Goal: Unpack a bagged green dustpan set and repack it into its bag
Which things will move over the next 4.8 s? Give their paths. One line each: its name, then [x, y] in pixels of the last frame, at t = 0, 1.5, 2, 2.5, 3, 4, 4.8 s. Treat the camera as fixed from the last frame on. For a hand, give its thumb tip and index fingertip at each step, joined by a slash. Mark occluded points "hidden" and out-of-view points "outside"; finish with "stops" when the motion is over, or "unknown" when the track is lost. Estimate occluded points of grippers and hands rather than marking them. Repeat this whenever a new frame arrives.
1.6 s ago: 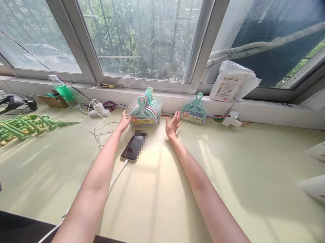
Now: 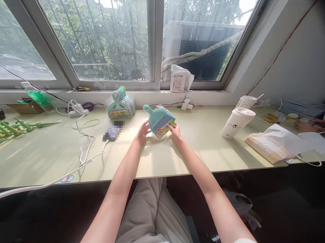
green plastic dustpan: [161, 122] hidden [165, 128] [160, 129] stops
small green hand brush: [160, 120] hidden [164, 127] [177, 127] [187, 135] [173, 126] [173, 126]
colorful paper label: [166, 128] [194, 128] [199, 128] stops
clear plastic bag: [160, 124] [126, 128] [126, 128] [126, 128] [126, 128] [138, 122] [139, 123]
right hand: [167, 124]/[169, 124] [194, 121]/[188, 123] [167, 124]/[166, 123] [181, 120]/[179, 122] [182, 127]/[182, 126] [143, 129]/[140, 126] [143, 129]/[141, 127]

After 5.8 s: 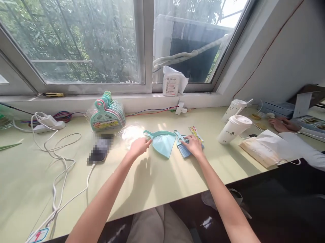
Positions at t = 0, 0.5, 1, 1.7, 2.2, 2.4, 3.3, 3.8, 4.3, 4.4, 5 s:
green plastic dustpan: [164, 142] [160, 143] [162, 148] [169, 143] [171, 149] [168, 144] [144, 131] [150, 133] [156, 137] [156, 136] [155, 134]
small green hand brush: [184, 145] [184, 143] [159, 150] [170, 145] [171, 151] [166, 145] [144, 132] [151, 134] [156, 138] [155, 136] [154, 134]
colorful paper label: [196, 134] [196, 134] [196, 134] [196, 134] [196, 134] [196, 134] [163, 144] [166, 141] [169, 131] [157, 139] [157, 139]
left hand: [152, 139]/[148, 150] [148, 141]/[149, 142] [154, 139]/[155, 143] [155, 147]/[160, 147] [157, 145]/[162, 139] [162, 140]/[160, 133] [142, 134]/[138, 131] [149, 136]/[145, 133] [152, 136]/[151, 134] [151, 135]/[150, 134] [154, 140]/[150, 134]
right hand: [183, 140]/[184, 139] [182, 135]/[184, 136] [157, 140]/[160, 140] [165, 144]/[164, 143] [164, 145]/[165, 143] [165, 136]/[167, 135] [165, 141]/[163, 136] [167, 143]/[165, 137] [172, 133]/[172, 124] [157, 140]/[158, 130] [156, 140]/[159, 131]

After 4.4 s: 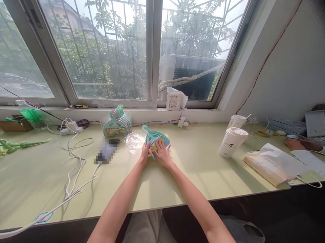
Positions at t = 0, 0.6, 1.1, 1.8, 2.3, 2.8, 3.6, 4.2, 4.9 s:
green plastic dustpan: [157, 144] [156, 142] [158, 140] [165, 141] [163, 145] [160, 148] [158, 139] [163, 135] [163, 135]
small green hand brush: [155, 142] [155, 140] [156, 138] [164, 140] [162, 144] [158, 147] [156, 137] [162, 134] [162, 133]
colorful paper label: [157, 146] [158, 146] [161, 144] [169, 145] [169, 147] [165, 150] [161, 145] [165, 144] [165, 142]
clear plastic bag: [135, 143] [135, 143] [135, 143] [138, 141] [140, 147] [132, 140] [149, 134] [159, 135] [161, 134]
left hand: [152, 141]/[152, 141] [154, 145]/[152, 141] [156, 145]/[153, 140] [151, 146]/[150, 149] [148, 151]/[147, 151] [134, 143]/[135, 142] [142, 135]/[141, 132] [161, 143]/[158, 137] [160, 142]/[157, 137]
right hand: [157, 146]/[159, 137] [156, 146]/[160, 139] [166, 141]/[168, 138] [168, 143]/[170, 142] [169, 145]/[169, 144] [166, 148]/[166, 147] [162, 143]/[163, 142] [167, 142]/[168, 140] [167, 141]/[168, 140]

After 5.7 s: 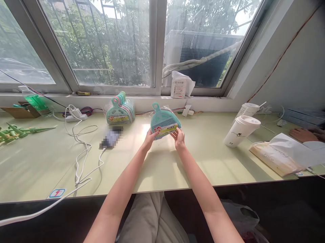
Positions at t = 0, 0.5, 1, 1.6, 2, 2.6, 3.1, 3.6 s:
green plastic dustpan: [165, 123] [165, 123] [164, 123] [167, 120] [162, 124] [159, 130] [162, 129] [164, 124]
small green hand brush: [164, 121] [164, 121] [163, 121] [167, 118] [161, 122] [158, 128] [161, 127] [165, 122]
colorful paper label: [166, 130] [166, 130] [165, 129] [169, 127] [163, 129] [159, 134] [163, 134] [162, 131]
clear plastic bag: [165, 123] [165, 125] [164, 125] [167, 123] [162, 126] [159, 131] [162, 131] [164, 126]
left hand: [161, 131]/[159, 127] [159, 132]/[160, 126] [159, 132]/[158, 125] [160, 130]/[162, 126] [156, 131]/[155, 125] [154, 135]/[156, 132] [158, 137]/[159, 133] [156, 130]/[153, 125]
right hand: [175, 128]/[175, 128] [175, 126]/[176, 127] [173, 127]/[175, 126] [171, 129]/[173, 127] [169, 130]/[169, 131] [170, 131]/[169, 131] [171, 133]/[172, 130] unknown

